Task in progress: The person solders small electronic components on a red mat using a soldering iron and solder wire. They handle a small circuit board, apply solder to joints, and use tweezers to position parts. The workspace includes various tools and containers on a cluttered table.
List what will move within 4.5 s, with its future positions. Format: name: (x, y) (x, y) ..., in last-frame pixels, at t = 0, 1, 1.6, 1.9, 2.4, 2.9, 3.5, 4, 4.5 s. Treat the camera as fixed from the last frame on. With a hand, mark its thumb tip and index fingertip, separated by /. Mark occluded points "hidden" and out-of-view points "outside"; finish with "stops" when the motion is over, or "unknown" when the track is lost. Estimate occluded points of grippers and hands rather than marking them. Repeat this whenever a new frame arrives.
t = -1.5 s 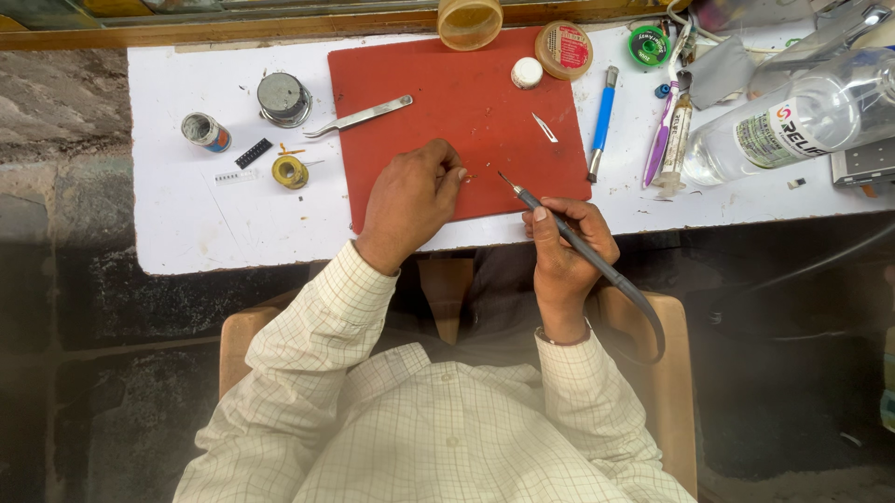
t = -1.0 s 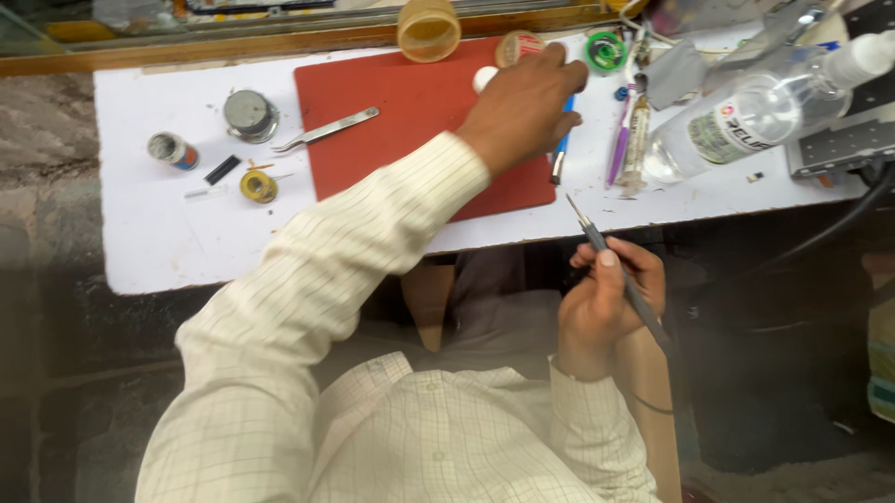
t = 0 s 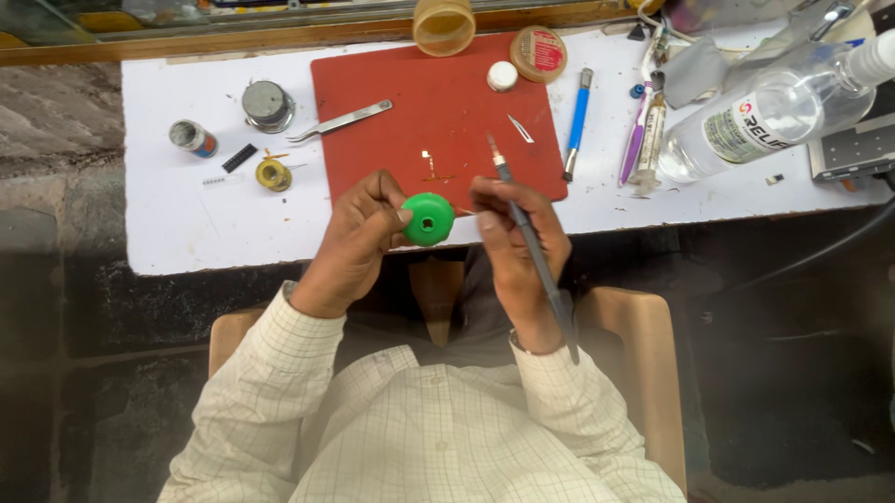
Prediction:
soldering iron: (529, 236) (518, 230) (496, 237) (496, 237) (507, 233) (510, 236) (505, 233) stops
green desoldering wick spool: (427, 219) (410, 173) stops
left hand: (407, 208)/(400, 204) (435, 173)/(419, 177) (431, 173)/(419, 180) (431, 174)/(418, 180) (431, 175)/(420, 178) (430, 174)/(419, 181) (427, 177)/(418, 183) (430, 176)/(420, 179) (428, 180)/(417, 190)
right hand: (489, 217)/(498, 190) (500, 214)/(509, 189) (476, 221)/(484, 208) (473, 217)/(484, 207) (480, 212)/(490, 201) (487, 214)/(493, 205) (481, 211)/(487, 203) stops

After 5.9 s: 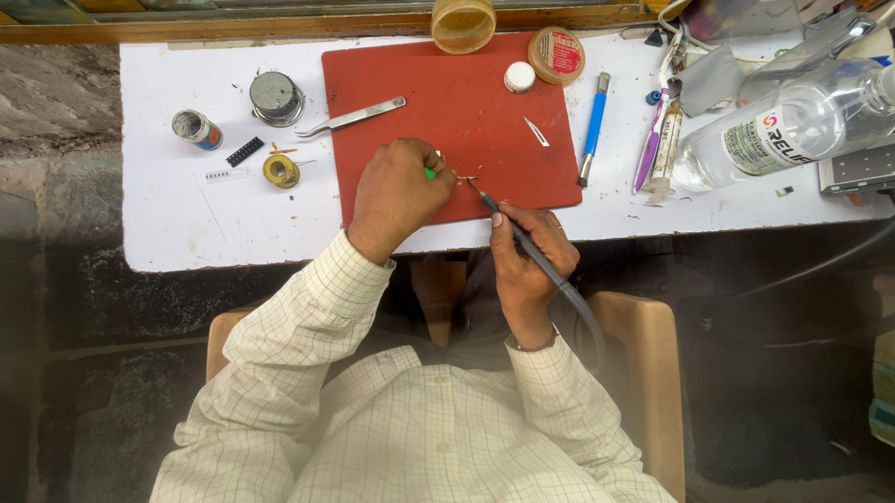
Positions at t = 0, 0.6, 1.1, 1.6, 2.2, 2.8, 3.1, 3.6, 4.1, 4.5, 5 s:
green desoldering wick spool: (429, 173) (430, 174) (430, 175) (430, 175) (429, 175) (429, 175) (429, 175) (410, 160) (410, 159) (424, 168) (427, 167)
left hand: (448, 176)/(435, 184) (446, 178)/(433, 185) (446, 176)/(433, 182) (444, 176)/(433, 183) (446, 176)/(433, 181) (444, 177)/(433, 182) (446, 176)/(433, 181) (434, 159)/(426, 174) (440, 153)/(427, 163) (452, 161)/(431, 163) (451, 169)/(433, 166)
right hand: (497, 213)/(505, 206) (498, 212)/(504, 205) (498, 214)/(505, 206) (498, 213)/(504, 206) (498, 212)/(505, 206) (500, 213)/(506, 205) (502, 213)/(506, 205) (520, 212)/(522, 204) (505, 213)/(509, 206) stops

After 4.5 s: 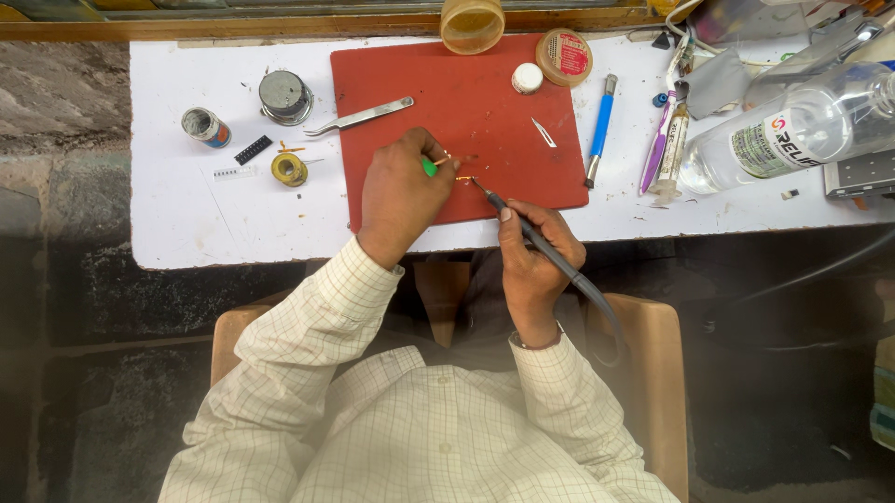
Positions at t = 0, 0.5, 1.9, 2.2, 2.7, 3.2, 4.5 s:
soldering iron: (527, 231) (527, 229) (545, 231) (547, 226) (543, 211) (549, 214) (520, 181)
green desoldering wick spool: (429, 168) (432, 167) (359, 60) (340, 56) stops
small flex circuit cable: (459, 176) (459, 176) (459, 176) (459, 176) (454, 194) (432, 198) (455, 241)
left hand: (457, 161)/(437, 163) (456, 170)/(438, 166) (383, 46)/(371, 31) (457, 191)/(452, 164) (458, 182)/(447, 179) (444, 182)/(427, 177) (443, 169)/(443, 176)
right hand: (508, 211)/(512, 203) (507, 210)/(511, 203) (526, 210)/(529, 203) (533, 209)/(536, 202) (520, 187)/(515, 164) (515, 177)/(516, 160) (475, 163)/(484, 151)

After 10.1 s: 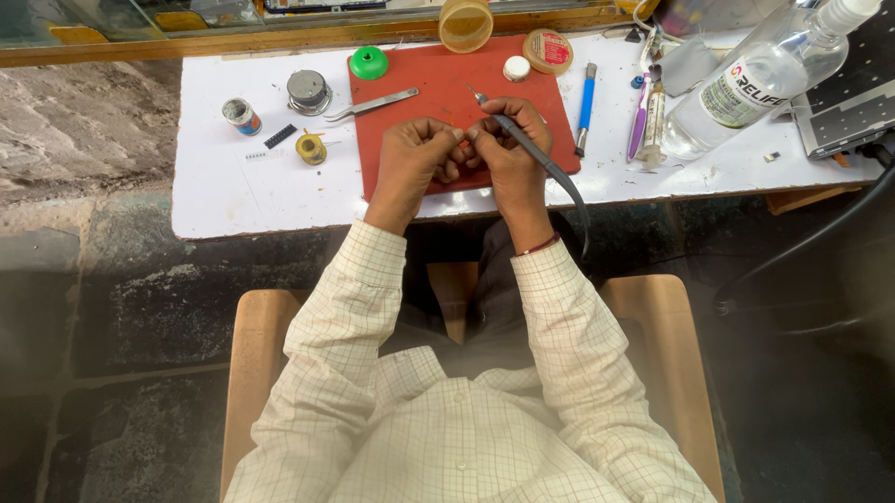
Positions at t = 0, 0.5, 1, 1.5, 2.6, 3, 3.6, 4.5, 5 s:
small flex circuit cable: (466, 134) (451, 125) (448, 122) (455, 130) (448, 125) stops

